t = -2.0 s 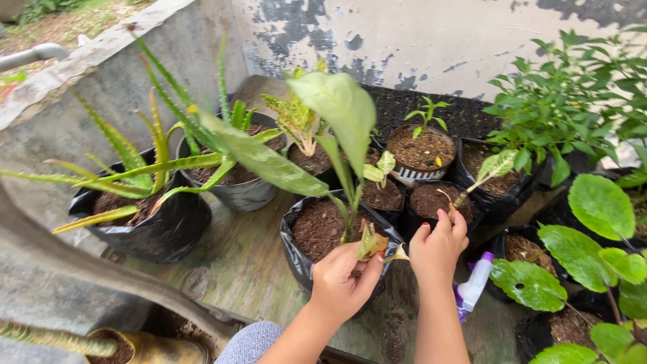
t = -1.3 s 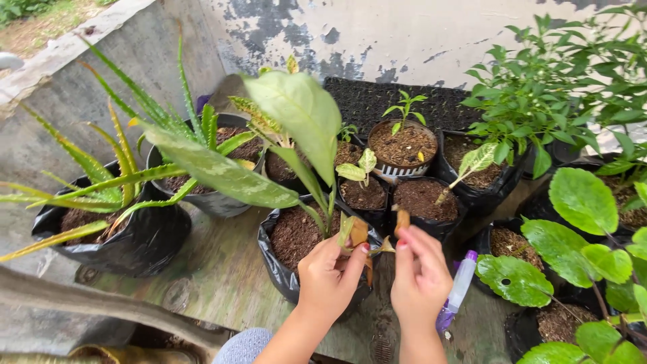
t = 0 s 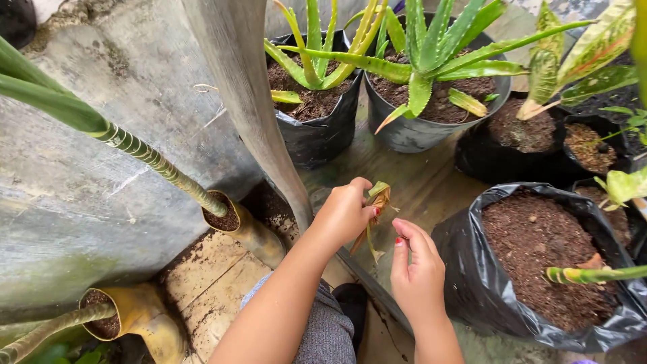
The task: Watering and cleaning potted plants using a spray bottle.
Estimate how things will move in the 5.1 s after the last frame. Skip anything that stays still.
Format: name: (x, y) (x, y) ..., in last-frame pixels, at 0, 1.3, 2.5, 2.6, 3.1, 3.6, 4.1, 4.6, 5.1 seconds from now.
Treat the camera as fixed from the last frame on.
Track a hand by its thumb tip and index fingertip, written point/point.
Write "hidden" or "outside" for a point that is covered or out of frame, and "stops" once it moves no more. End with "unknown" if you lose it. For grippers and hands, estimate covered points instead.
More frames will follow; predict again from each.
bunch of withered brown leaves: (375, 209) (361, 221) stops
left hand: (375, 210)/(367, 181) (476, 241)/(474, 218) (498, 219)/(491, 210) (497, 220)/(490, 211) (474, 201)/(474, 195) (477, 207)/(477, 202) (477, 207)/(476, 200) (479, 210)/(478, 203) (474, 208)/(471, 206)
right hand: (401, 238)/(398, 224) (519, 346)/(534, 337) outside outside outside outside outside outside outside

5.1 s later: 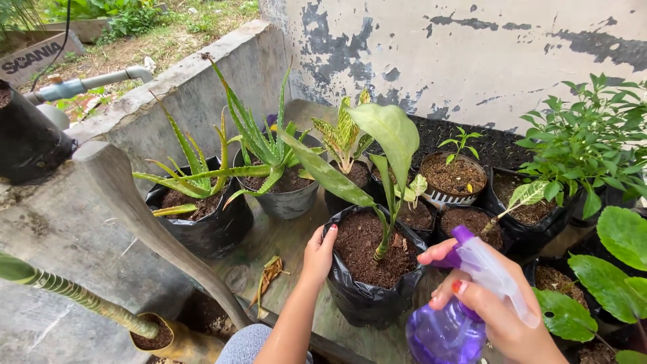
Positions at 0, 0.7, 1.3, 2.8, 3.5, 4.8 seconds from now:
purple spray bottle: (457, 317) (488, 349) (476, 346) (443, 337) (501, 342) (500, 337)
left hand: (334, 229)/(337, 230) (339, 236)/(341, 229) (336, 236)/(340, 226) (334, 243)/(343, 225) stops
right hand: (464, 287)/(439, 252) (486, 320)/(469, 276) (467, 332)/(450, 289) (430, 331)/(422, 315) (495, 345)/(479, 303) (513, 312)/(497, 285)

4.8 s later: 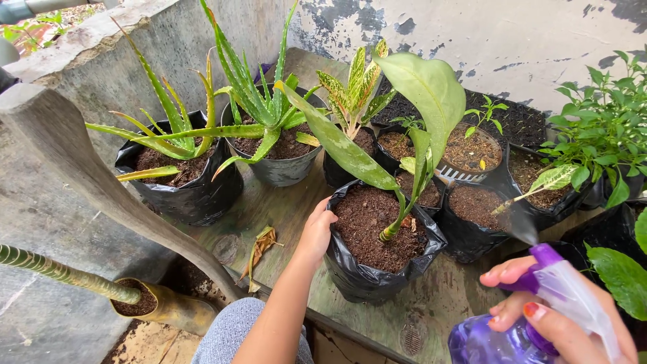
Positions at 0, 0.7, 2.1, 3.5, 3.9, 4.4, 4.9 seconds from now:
purple spray bottle: (518, 332) (455, 331) (412, 342) (482, 335) (481, 325) (447, 338) (434, 337)
left hand: (333, 217)/(339, 197) (334, 215)/(341, 197) (321, 199)/(334, 206) (310, 217)/(320, 211) (315, 215)/(327, 210) (315, 202)/(333, 204) (331, 192)/(349, 198)
right hand: (534, 306)/(516, 274) (437, 315)/(427, 289) (427, 320)/(422, 282) (484, 307)/(473, 281) (495, 290)/(482, 251) (441, 307)/(432, 292) (429, 330)/(433, 287)

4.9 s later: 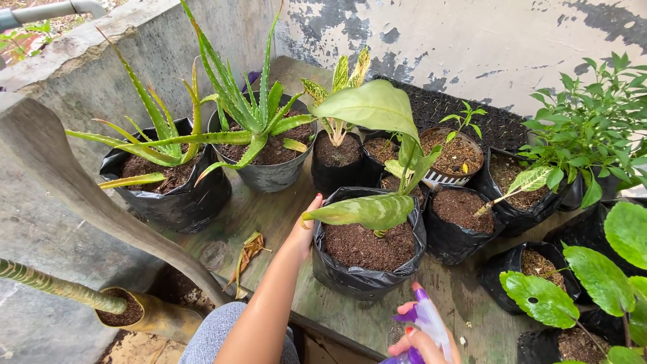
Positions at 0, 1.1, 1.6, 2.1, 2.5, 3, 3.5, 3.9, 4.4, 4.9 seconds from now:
purple spray bottle: (418, 336) (413, 335) (438, 297) (445, 335) (445, 337) (444, 327) (443, 350) (462, 347) (475, 344) (474, 337)
left hand: (317, 195)/(335, 201) (313, 226)/(329, 217) (331, 258)/(318, 242) (298, 224)/(305, 218) (299, 221)/(308, 215) (302, 221)/(312, 216) (304, 221)/(313, 216) (305, 220)/(315, 215) (310, 216)/(320, 213) (328, 219)/(324, 209)
right hand: (412, 328)/(416, 287) (424, 294)/(408, 271) (445, 252)/(420, 240) (433, 295)/(416, 263) (449, 299)/(439, 280) (460, 293)/(451, 262) (453, 316)/(443, 285) (469, 302)/(458, 263) (451, 300)/(439, 294) (448, 293)/(438, 290)

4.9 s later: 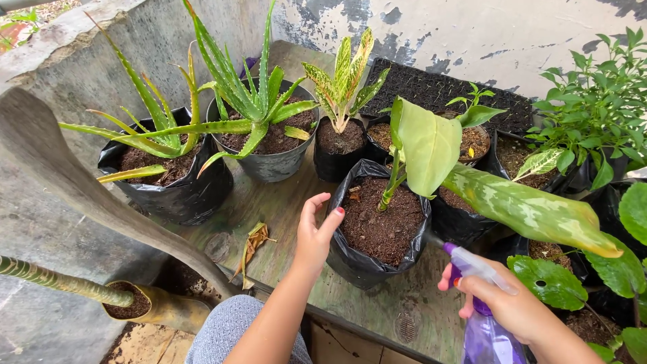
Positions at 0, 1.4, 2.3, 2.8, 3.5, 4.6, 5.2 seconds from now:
purple spray bottle: (485, 322) (501, 316) (485, 322) (485, 330) (492, 326) (424, 337) (415, 331)
left hand: (334, 208)/(330, 198) (337, 226)/(335, 198) (325, 203)/(333, 196) (317, 191)/(334, 191) (322, 192)/(341, 194) (324, 177)/(344, 180) (327, 185)/(348, 190)
right hand: (458, 279)/(448, 276) (478, 269)/(470, 260) (469, 283)/(456, 246) (479, 299)/(470, 281) (509, 304)/(491, 271) (426, 323)/(414, 296) (433, 306)/(414, 282)

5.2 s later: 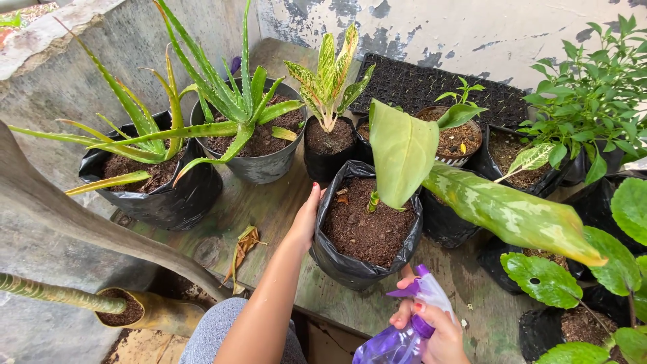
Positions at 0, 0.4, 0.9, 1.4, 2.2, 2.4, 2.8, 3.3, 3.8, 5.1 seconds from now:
purple spray bottle: (404, 332) (416, 324) (437, 299) (483, 315) (476, 316) (478, 316) (500, 314) (532, 322) (473, 322) (474, 321)
left hand: (315, 185)/(337, 189) (304, 208)/(324, 201) (301, 229)/(309, 219) (290, 210)/(301, 204) (289, 208)/(303, 202) (290, 207)/(304, 201) (291, 207)/(305, 202) (290, 208)/(306, 203) (290, 207)/(305, 202) (294, 198)/(310, 196)
right hand: (422, 306)/(404, 282) (441, 284)/(415, 267) (446, 253)/(422, 242) (454, 264)/(439, 247) (448, 287)/(429, 262) (454, 278)/(441, 264) (516, 286)/(501, 234) (573, 302)/(545, 275) (463, 291)/(447, 252) (455, 291)/(442, 263)

